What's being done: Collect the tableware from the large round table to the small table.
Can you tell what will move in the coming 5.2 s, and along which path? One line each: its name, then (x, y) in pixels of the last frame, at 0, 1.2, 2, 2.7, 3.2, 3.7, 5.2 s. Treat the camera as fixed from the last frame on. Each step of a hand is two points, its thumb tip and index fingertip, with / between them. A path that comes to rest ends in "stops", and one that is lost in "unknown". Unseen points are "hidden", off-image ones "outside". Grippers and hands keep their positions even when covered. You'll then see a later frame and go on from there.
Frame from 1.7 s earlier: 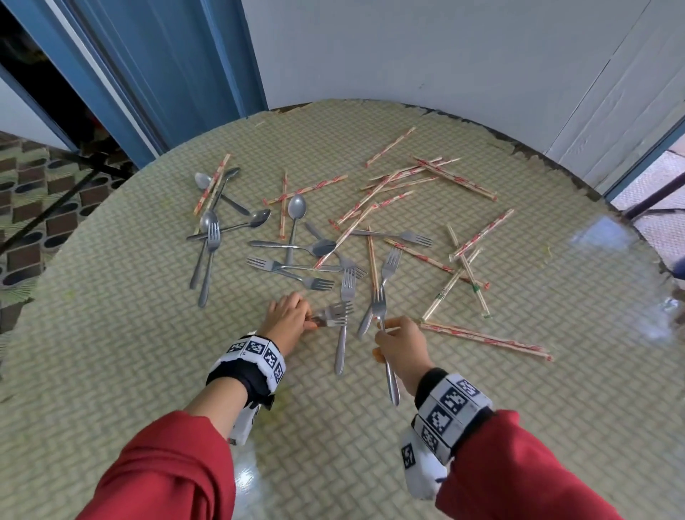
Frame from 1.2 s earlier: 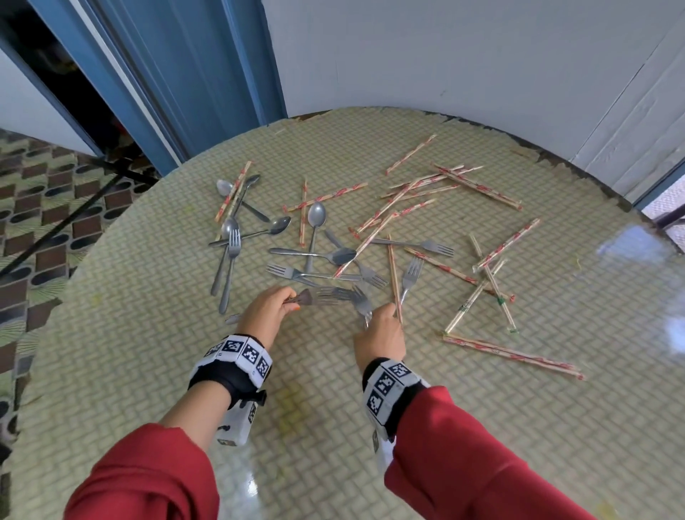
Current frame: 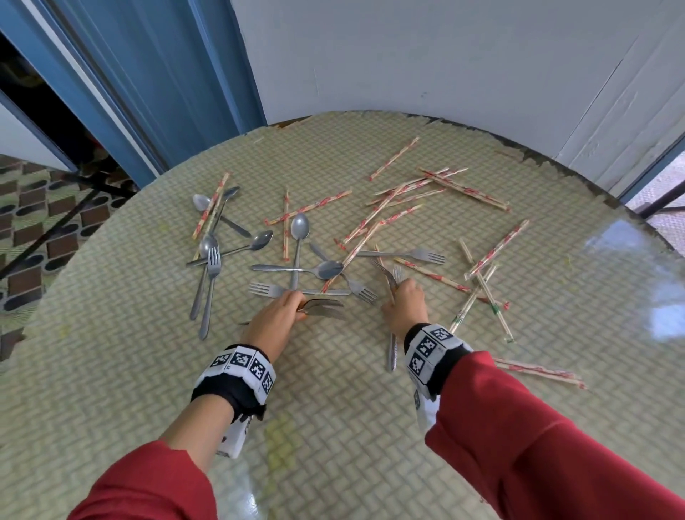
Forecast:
bunch of metal forks: (312, 308) outside outside outside outside hidden hidden
bunch of metal forks: (395, 285) outside outside outside hidden hidden hidden
left hand: (302, 311)/(304, 303) outside outside outside outside unknown
right hand: (388, 303)/(399, 292) outside outside outside outside unknown

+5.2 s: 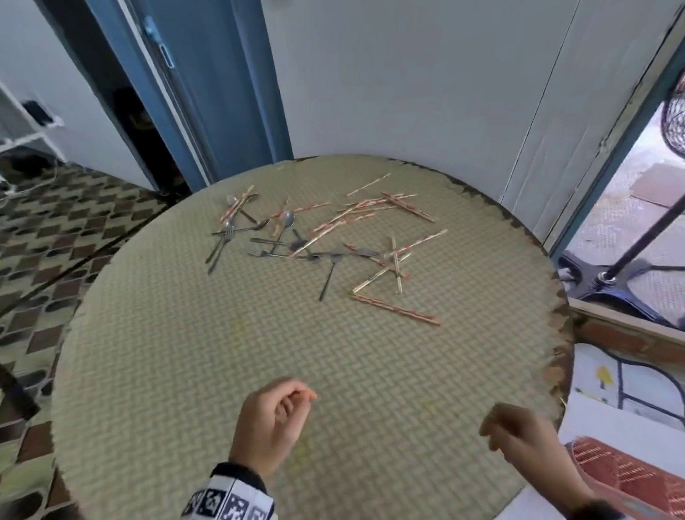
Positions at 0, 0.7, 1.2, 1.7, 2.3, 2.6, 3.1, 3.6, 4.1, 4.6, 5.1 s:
bunch of wrapped chopsticks: (379, 274) (379, 274) (386, 269) (371, 277) (398, 309) (349, 278) (336, 269) (341, 271) (316, 260) (296, 269) hidden
bunch of red-printed wrapped chopsticks: (417, 243) (417, 243) (428, 243) (376, 256) (401, 239) (383, 250) (382, 257) (390, 255) (372, 236) (362, 246) hidden

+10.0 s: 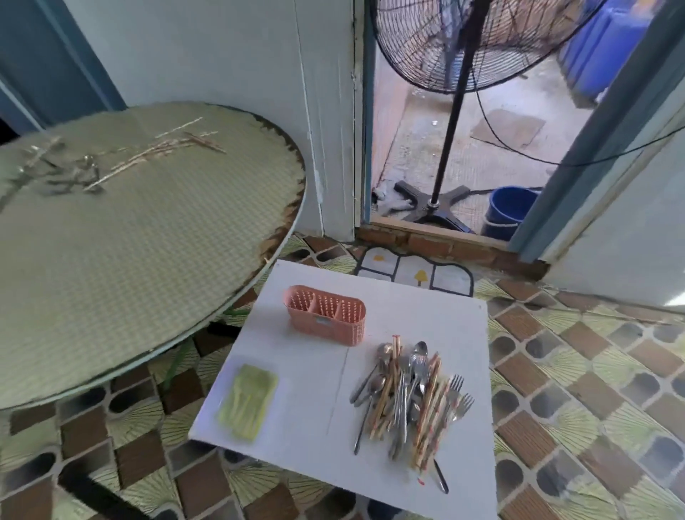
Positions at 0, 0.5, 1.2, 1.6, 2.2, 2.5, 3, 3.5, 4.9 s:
bunch of metal spoons: hidden hidden hidden hidden (16, 185) (16, 185) (16, 185) (16, 185) (55, 171)
bunch of metal forks and spoons: hidden hidden hidden hidden (19, 195) (19, 195) (19, 195) (19, 195) (73, 188)

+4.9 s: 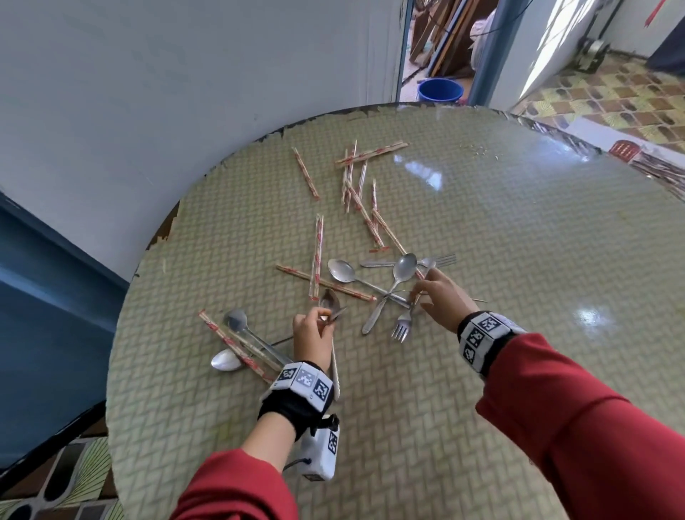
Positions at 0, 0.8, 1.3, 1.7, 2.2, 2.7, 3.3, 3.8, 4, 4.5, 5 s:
bunch of metal spoons: (331, 327) (326, 303) (292, 288) (251, 317) (223, 338) (216, 334) hidden hidden hidden hidden hidden
bunch of metal forks and spoons: (430, 285) (408, 270) (395, 262) (354, 279) (344, 282) (356, 303) hidden hidden hidden hidden hidden
left hand: (332, 326)/(329, 315) (329, 318)/(333, 321) (298, 305)/(304, 303) (266, 334)/(262, 334) (248, 347)/(236, 356) (237, 341)/(237, 354) unknown
right hand: (427, 303)/(412, 294) (418, 287)/(417, 286) (406, 285)/(410, 274) (361, 295)/(370, 297) (357, 300)/(344, 291) (369, 328)/(356, 314) unknown

